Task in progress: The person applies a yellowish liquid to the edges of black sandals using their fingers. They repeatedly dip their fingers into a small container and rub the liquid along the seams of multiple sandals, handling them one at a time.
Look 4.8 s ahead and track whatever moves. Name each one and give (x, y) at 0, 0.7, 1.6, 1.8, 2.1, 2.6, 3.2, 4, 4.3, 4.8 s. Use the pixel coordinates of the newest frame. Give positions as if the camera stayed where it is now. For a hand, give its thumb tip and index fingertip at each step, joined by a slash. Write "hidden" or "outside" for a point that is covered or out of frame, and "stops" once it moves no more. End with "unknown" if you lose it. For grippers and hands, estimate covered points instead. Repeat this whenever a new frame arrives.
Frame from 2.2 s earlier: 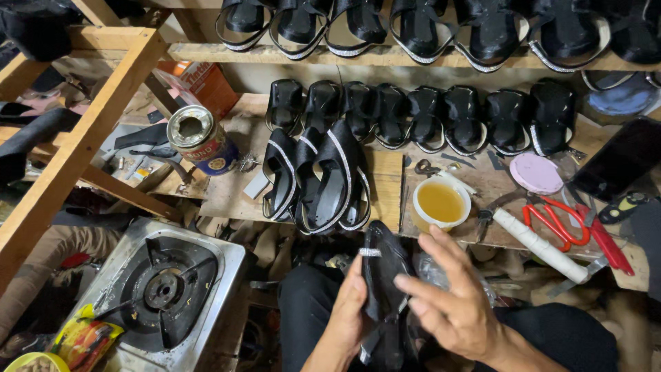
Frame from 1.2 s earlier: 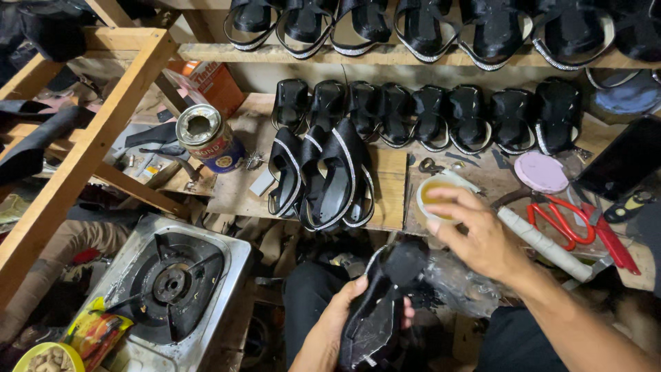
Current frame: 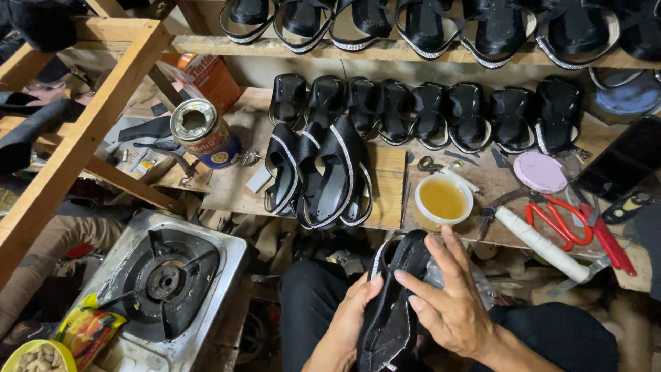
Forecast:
black slingback sandal with rhinestone trim: (393, 302) (385, 295) (396, 293) (397, 292) (398, 291) (391, 286) (399, 284) (394, 282) (391, 285) (393, 277)
left hand: (377, 279)/(399, 268) (363, 273)/(385, 264) (374, 267)/(392, 264) (375, 266)/(392, 262) (376, 262)/(391, 263) (365, 258)/(391, 247) (378, 263)/(393, 241) (370, 247)/(388, 241) (363, 247)/(398, 247) (369, 249)/(390, 233)
right hand: (414, 296)/(401, 271) (432, 237)/(428, 223) (413, 286)/(401, 248) (412, 295)/(396, 265) (413, 288)/(399, 264) (426, 235)/(439, 206) (415, 303)/(397, 264) (423, 262)/(417, 244) (423, 236)/(436, 200) (427, 282)/(408, 262)

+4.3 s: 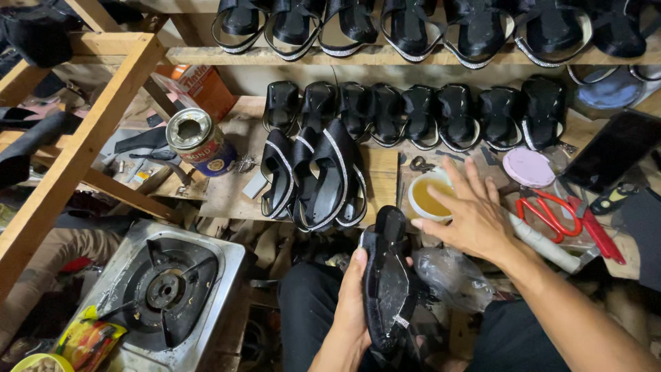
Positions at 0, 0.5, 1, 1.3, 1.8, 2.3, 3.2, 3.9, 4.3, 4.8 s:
black slingback sandal with rhinestone trim: (389, 283) (390, 276) (394, 277) (393, 276) (384, 274) (387, 272) (392, 275) (398, 285) (394, 289) (380, 258)
left hand: (360, 247)/(395, 246) (366, 249)/(386, 232) (374, 243)/(398, 234) (374, 241)/(391, 236) (360, 243)/(391, 246) (365, 241)/(393, 244) (371, 242)/(397, 243) (379, 263)/(392, 234) (366, 276)/(389, 241) (302, 270)/(370, 254)
right hand: (419, 235)/(430, 199) (424, 278)/(404, 260) (411, 316)/(388, 290) (406, 316)/(387, 294) (422, 229)/(431, 201) (438, 243)/(432, 252) (405, 353)/(386, 333) (409, 309)/(395, 285) (431, 287)/(416, 267) (453, 290)/(444, 225)

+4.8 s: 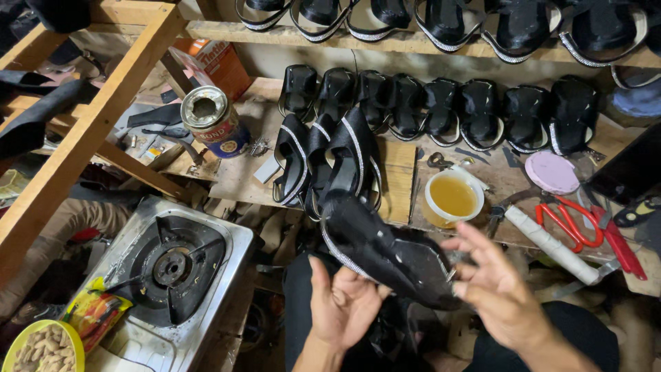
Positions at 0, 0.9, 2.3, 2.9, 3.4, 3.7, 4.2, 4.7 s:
black slingback sandal with rhinestone trim: (390, 253) (419, 303) (408, 250) (407, 246) (406, 244) (389, 239) (387, 238) (398, 238)
left hand: (311, 259)/(381, 248) (368, 305)/(383, 318) (371, 269)/(388, 278) (370, 264)/(392, 269) (371, 260)/(392, 263) (356, 254)/(374, 255) (356, 249)/(376, 242) (364, 247)/(382, 249)
right hand: (463, 292)/(459, 225) (467, 255)/(437, 211) (409, 308)/(400, 273) (409, 306)/(398, 282) (404, 319)/(390, 296) (437, 233)/(444, 218) (445, 226)/(454, 238) (396, 318)/(381, 295)

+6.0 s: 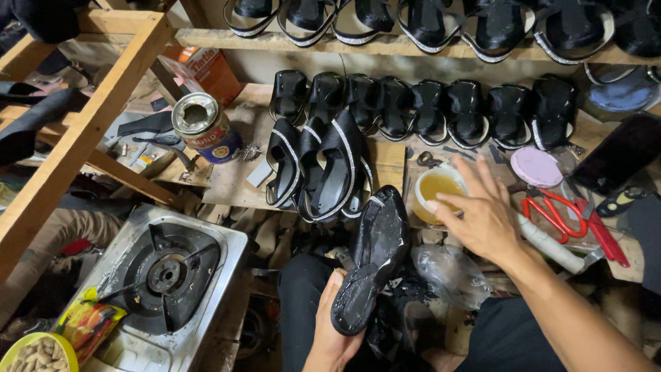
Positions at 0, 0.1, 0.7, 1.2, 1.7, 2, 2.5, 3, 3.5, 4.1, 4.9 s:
black slingback sandal with rhinestone trim: (373, 258) (373, 260) (382, 268) (384, 264) (385, 266) (386, 263) (388, 265) (405, 277) (399, 281) (388, 272) (391, 269)
left hand: (338, 275)/(352, 283) (338, 275)/(352, 287) (346, 280)/(360, 297) (350, 274)/(364, 289) (355, 276)/(369, 286) (354, 274)/(371, 286) (357, 275)/(371, 287) (370, 289)/(381, 304) (362, 288)/(370, 304) (359, 288)/(372, 296) (373, 299)/(380, 307)
right hand: (430, 217)/(436, 203) (437, 206)/(443, 207) (420, 272)/(406, 253) (406, 282)/(395, 258) (400, 287)/(395, 257) (401, 292)/(394, 265) (407, 298)/(399, 274) (425, 266)/(418, 239) (439, 266)/(426, 244) (421, 317)/(409, 293) (432, 354)/(408, 326)

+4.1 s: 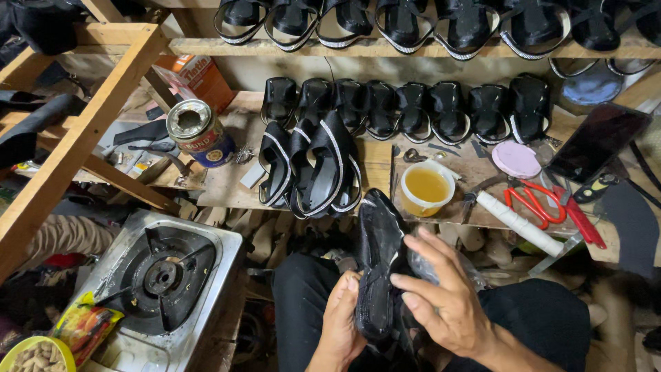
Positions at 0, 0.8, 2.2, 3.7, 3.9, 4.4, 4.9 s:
black slingback sandal with rhinestone trim: (379, 265) (382, 261) (402, 298) hidden hidden hidden hidden
left hand: (351, 281)/(365, 288) (365, 291)/(373, 299) (388, 312)/(395, 319) (333, 264)/(335, 261) (333, 259)/(329, 260) (332, 260)/(336, 262) (333, 195)/(330, 190)
right hand: (411, 303)/(398, 282) (423, 338)/(399, 315) (445, 360)/(436, 310) (394, 166)/(408, 154) (387, 167)/(401, 158) (394, 251)/(397, 237) (419, 312)/(419, 291)

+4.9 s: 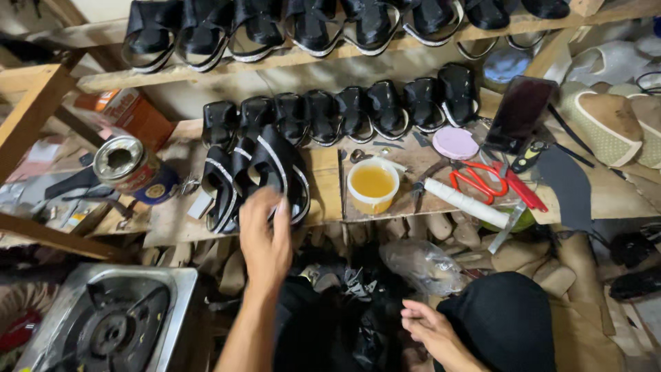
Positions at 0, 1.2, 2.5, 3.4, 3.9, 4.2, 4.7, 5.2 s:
black slingback sandal with rhinestone trim: (277, 170) (350, 282) (337, 317) (364, 317) (363, 322) (341, 318) (338, 319) (352, 317)
left hand: (282, 210)/(279, 205) (340, 294)/(321, 262) (305, 299)/(319, 268) (338, 287)/(353, 262) (342, 303)/(354, 272) (321, 309)/(331, 269) (305, 309)/(335, 271) (320, 315)/(346, 267)
right hand: (396, 313)/(395, 292) (361, 314)/(378, 257) (378, 201)/(389, 196) (382, 356)/(357, 318) (387, 304)/(365, 288) (382, 230)/(379, 213) (371, 197)/(380, 184) (364, 325)/(351, 272)

